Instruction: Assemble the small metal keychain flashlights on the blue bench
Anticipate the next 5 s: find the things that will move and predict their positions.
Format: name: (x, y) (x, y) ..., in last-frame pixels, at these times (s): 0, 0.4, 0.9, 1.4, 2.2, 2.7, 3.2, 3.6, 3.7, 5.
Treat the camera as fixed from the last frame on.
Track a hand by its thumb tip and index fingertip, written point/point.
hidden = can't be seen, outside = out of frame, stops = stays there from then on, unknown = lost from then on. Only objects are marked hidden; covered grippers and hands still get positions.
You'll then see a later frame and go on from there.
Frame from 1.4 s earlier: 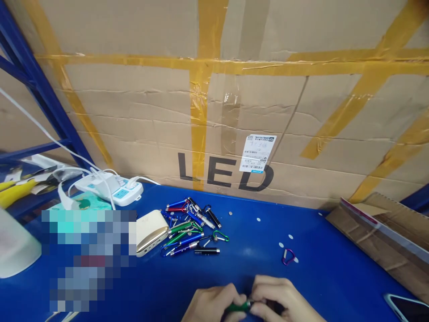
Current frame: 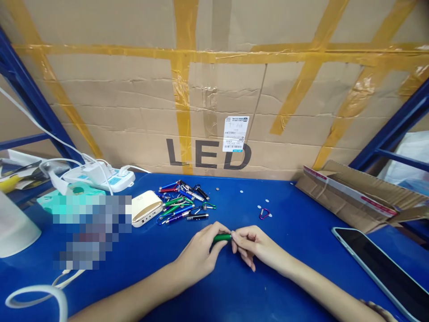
green flashlight body: (223, 237) (215, 229) (217, 239) (213, 234) (215, 226) hidden hidden hidden hidden (206, 222)
green carabiner clip: (210, 207) (210, 207) hidden hidden (246, 220) (232, 233) (226, 225) (228, 233) stops
silver end cap with ring: (233, 235) hidden hidden hidden hidden (234, 212) stops
silver end cap with ring: (199, 210) (199, 210) (199, 210) hidden hidden (232, 240) (224, 231) hidden hidden (225, 239)
left hand: (225, 239)/(230, 239) (222, 231)/(226, 228) (225, 240)/(231, 237) (223, 230)/(226, 231) (215, 227)/(223, 223) (227, 238)/(227, 240) (222, 225)/(222, 237) (222, 231)/(224, 243) (221, 229)/(224, 242) (230, 244)/(229, 248)
right hand: (234, 233)/(235, 253) (234, 216)/(245, 231) (205, 208)/(203, 210) (228, 210)/(227, 211) (233, 221)/(228, 216) (229, 229)/(220, 224) (232, 233)/(221, 211) (230, 241)/(219, 221) (230, 243)/(220, 224) (232, 239)/(220, 236)

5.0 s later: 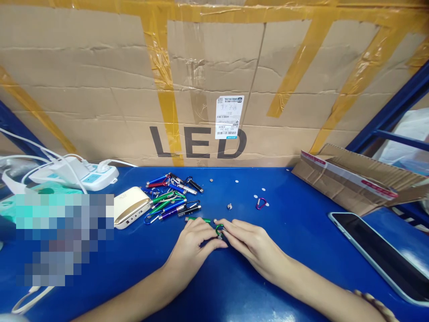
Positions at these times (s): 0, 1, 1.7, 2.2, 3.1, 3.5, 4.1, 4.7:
green flashlight body: (196, 220) (196, 220) (196, 220) (196, 220) (196, 220) (196, 220) (197, 220) (206, 220)
green carabiner clip: (221, 229) (221, 227) (220, 226) (221, 226) (222, 231) (224, 229) (229, 215) (227, 216)
left hand: (226, 241)/(224, 244) (224, 236)/(219, 257) (221, 237)/(213, 243) (224, 237)/(223, 254) (225, 235)/(229, 256) (230, 241)/(223, 262) (215, 237)/(206, 235) (210, 221)/(214, 219)
right hand: (227, 236)/(214, 233) (224, 227)/(219, 242) (222, 226)/(212, 232) (224, 227)/(218, 240) (227, 232)/(214, 231) (229, 229)/(216, 225) (231, 215)/(225, 213) (224, 229)/(214, 223)

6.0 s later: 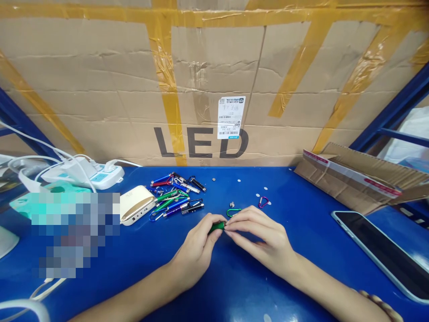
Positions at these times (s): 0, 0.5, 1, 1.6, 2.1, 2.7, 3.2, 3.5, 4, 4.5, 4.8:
green flashlight body: (217, 226) (202, 217) (210, 219) (216, 223) (220, 229) (225, 239) (213, 223) (204, 217) (202, 221) (209, 230) (210, 234)
green carabiner clip: (234, 212) (234, 212) (234, 212) (234, 212) (234, 212) (234, 212) (234, 212) (232, 214) (221, 225) (226, 235) (225, 234)
silver end cap with ring: (218, 232) (218, 232) (227, 227) (226, 221) (229, 229) (233, 239) (221, 219) (210, 210) (201, 212) (211, 226) (213, 231)
left hand: (219, 228)/(228, 224) (207, 217)/(208, 211) (215, 219)/(220, 215) (220, 225)/(225, 224) (222, 231)/(228, 231) (223, 241)/(230, 242) (217, 224)/(221, 222) (210, 213)/(212, 217) (215, 215)/(206, 222) (219, 227)/(213, 235) (219, 231)/(214, 238)
right hand: (232, 233)/(227, 229) (223, 237)/(212, 226) (226, 230)/(225, 226) (231, 221)/(226, 219) (231, 228)/(231, 231) (234, 238)/(237, 250) (232, 218)/(234, 233) (236, 216)/(234, 211) (230, 232)/(223, 228) (225, 243)/(215, 225) (225, 241)/(222, 241)

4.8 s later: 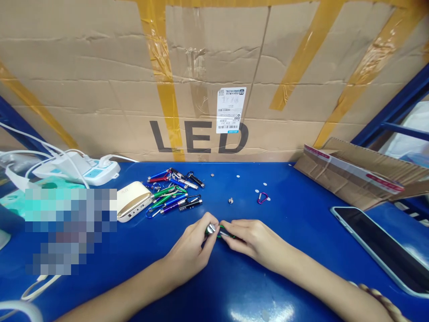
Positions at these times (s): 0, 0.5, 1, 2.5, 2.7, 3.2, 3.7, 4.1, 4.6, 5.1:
green flashlight body: (208, 231) (204, 225) (213, 235) (203, 227) (204, 227) (205, 227) (202, 224) (207, 229) stops
green carabiner clip: (223, 232) (222, 225) (221, 223) (217, 224) (216, 226) (218, 223) (218, 227) (219, 231) (219, 227) (222, 222)
silver end cap with ring: (211, 228) (206, 219) (218, 230) hidden hidden hidden hidden hidden hidden hidden
left hand: (217, 228)/(212, 235) (216, 224)/(208, 229) (219, 235)/(218, 246) (220, 224)/(210, 227) (225, 229)/(213, 225) (219, 228)/(210, 227) (213, 220)/(207, 223) (216, 228)/(213, 229) stops
right hand: (224, 238)/(220, 238) (225, 228)/(216, 232) (224, 229)/(219, 241) (226, 233)/(210, 213) (227, 229)/(209, 216) (228, 230)/(212, 213) (227, 230)/(212, 213) (222, 240)/(211, 220) (224, 236)/(218, 224) (227, 230)/(217, 223)

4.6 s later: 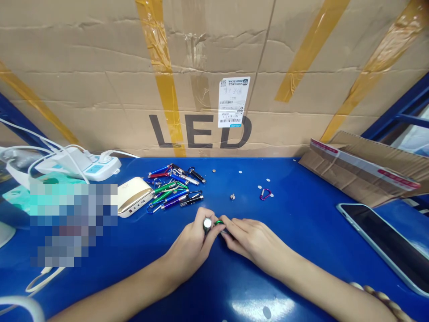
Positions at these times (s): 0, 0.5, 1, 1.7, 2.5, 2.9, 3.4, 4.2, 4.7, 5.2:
green flashlight body: (207, 226) (207, 223) (209, 228) (208, 227) (221, 249) (221, 249) (222, 227) (219, 234) (219, 223) (217, 228)
green carabiner clip: (220, 224) (223, 218) (227, 209) (218, 210) (208, 211) stops
silver end cap with ring: hidden hidden (224, 226) (226, 230) (226, 249) (228, 237) (231, 224) (230, 238) (228, 223) (231, 225)
left hand: (217, 225)/(214, 224) (216, 223)/(212, 225) (220, 228)/(216, 227) (224, 227)/(215, 230) (220, 250)/(215, 251) (219, 250)/(217, 251) (223, 240)/(228, 235) (223, 236)/(231, 239) (222, 225)/(231, 222) (224, 228)/(231, 228)
right hand: (225, 233)/(219, 221) (229, 227)/(218, 219) (230, 218)/(220, 211) (226, 227)/(226, 227) (225, 249)/(234, 257) (218, 253)/(232, 274) (231, 226)/(237, 240) (229, 241)/(239, 262) (227, 226)/(233, 229) (242, 225)/(232, 224)

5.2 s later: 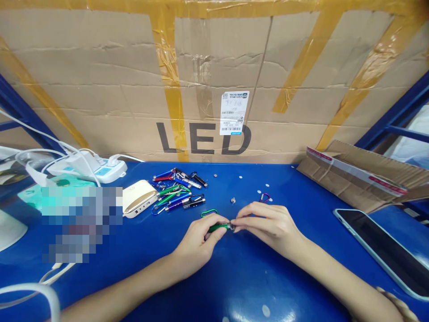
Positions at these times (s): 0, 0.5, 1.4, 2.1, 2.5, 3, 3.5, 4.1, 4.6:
green flashlight body: (219, 228) (222, 237) (193, 198) (202, 211) (203, 222) (201, 219) (197, 210) (201, 207) (226, 234)
silver end cap with ring: (232, 225) (236, 239) hidden hidden hidden hidden hidden hidden hidden
left hand: (226, 228)/(232, 229) (226, 238)/(234, 222) (204, 204)/(198, 202) (213, 215)/(208, 216) (215, 218)/(203, 228) (218, 216)/(205, 222) (213, 209)/(202, 213) (216, 211)/(205, 213) (242, 243)/(234, 239)
right hand: (242, 225)/(233, 225) (245, 232)/(240, 236) (236, 217)/(235, 215) (256, 186)/(253, 184) (250, 168)/(248, 170) (249, 165)/(251, 165) (255, 165)/(254, 163) (256, 176)/(250, 174) (246, 238)/(236, 230)

